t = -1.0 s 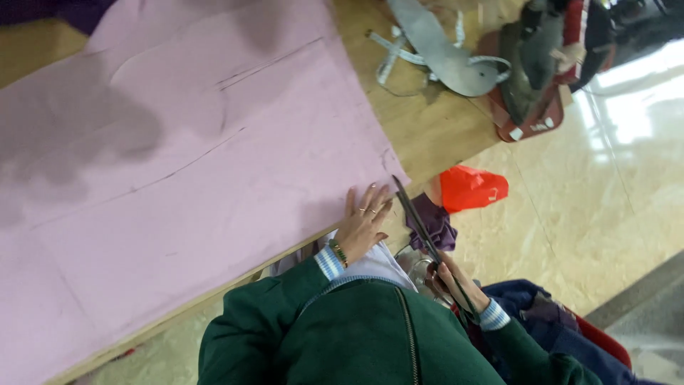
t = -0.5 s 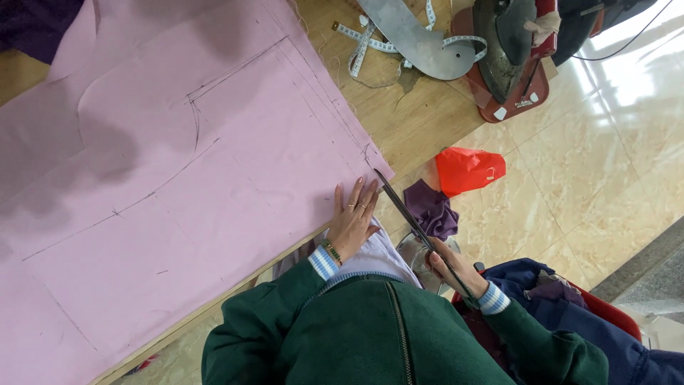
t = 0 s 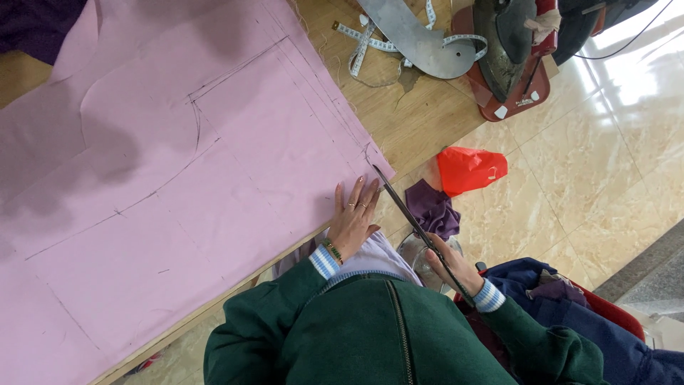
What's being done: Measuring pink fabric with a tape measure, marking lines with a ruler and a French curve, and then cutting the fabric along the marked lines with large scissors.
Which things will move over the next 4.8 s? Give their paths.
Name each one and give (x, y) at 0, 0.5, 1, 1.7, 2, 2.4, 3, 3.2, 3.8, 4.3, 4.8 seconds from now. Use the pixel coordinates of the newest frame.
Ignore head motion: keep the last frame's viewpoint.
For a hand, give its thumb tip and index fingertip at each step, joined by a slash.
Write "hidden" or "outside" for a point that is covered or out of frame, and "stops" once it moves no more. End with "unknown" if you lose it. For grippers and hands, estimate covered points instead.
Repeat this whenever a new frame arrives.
large black scissors: (421, 233) (422, 232) (421, 232) (412, 231) (410, 232) (402, 232) (391, 233) (385, 234) (367, 230) (360, 228) (356, 224)
left hand: (378, 223)/(380, 189) (379, 223)/(381, 188) (377, 223)/(380, 188) (377, 224)/(378, 188) (375, 225)/(377, 188) (374, 229)/(374, 190) (370, 233)/(368, 191) (368, 232)/(364, 190) (361, 231)/(359, 188) (356, 221)/(355, 181) (345, 205)/(348, 173)
right hand: (426, 249)/(418, 236) (427, 248)/(418, 238) (425, 246)/(416, 235) (415, 240)/(409, 234) (412, 241)/(406, 240) (400, 240)/(397, 242) (389, 238)/(379, 241) (387, 238)/(375, 247) (367, 236)/(355, 241) (358, 234)/(349, 236) (352, 230)/(342, 233)

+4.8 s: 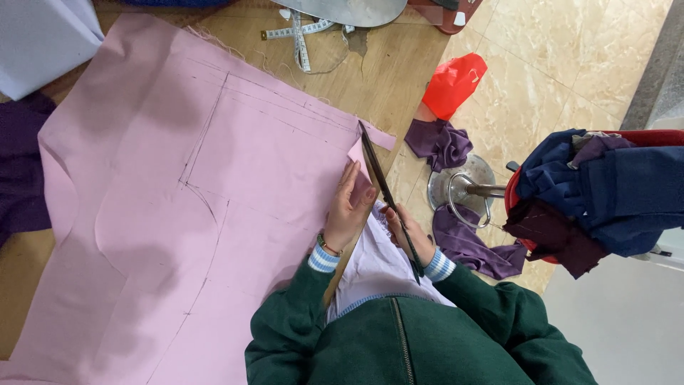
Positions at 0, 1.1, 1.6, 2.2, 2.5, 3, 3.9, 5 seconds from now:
large black scissors: (389, 200) (380, 205) (373, 208) (368, 206) (365, 206) (371, 203) (431, 153) (424, 140)
left hand: (374, 191)/(359, 161) (345, 180)/(337, 158) (346, 180)/(335, 160) (349, 180)/(337, 159) (348, 180)/(336, 159) (350, 181)/(337, 159) (395, 188)/(390, 167) (379, 153)/(362, 136)
right hand: (389, 207)/(382, 214) (388, 205)/(368, 217) (384, 204)/(358, 217) (377, 203)/(354, 215) (377, 203)/(350, 217) (384, 202)/(358, 216) (441, 152)/(430, 168) (440, 151)/(424, 145)

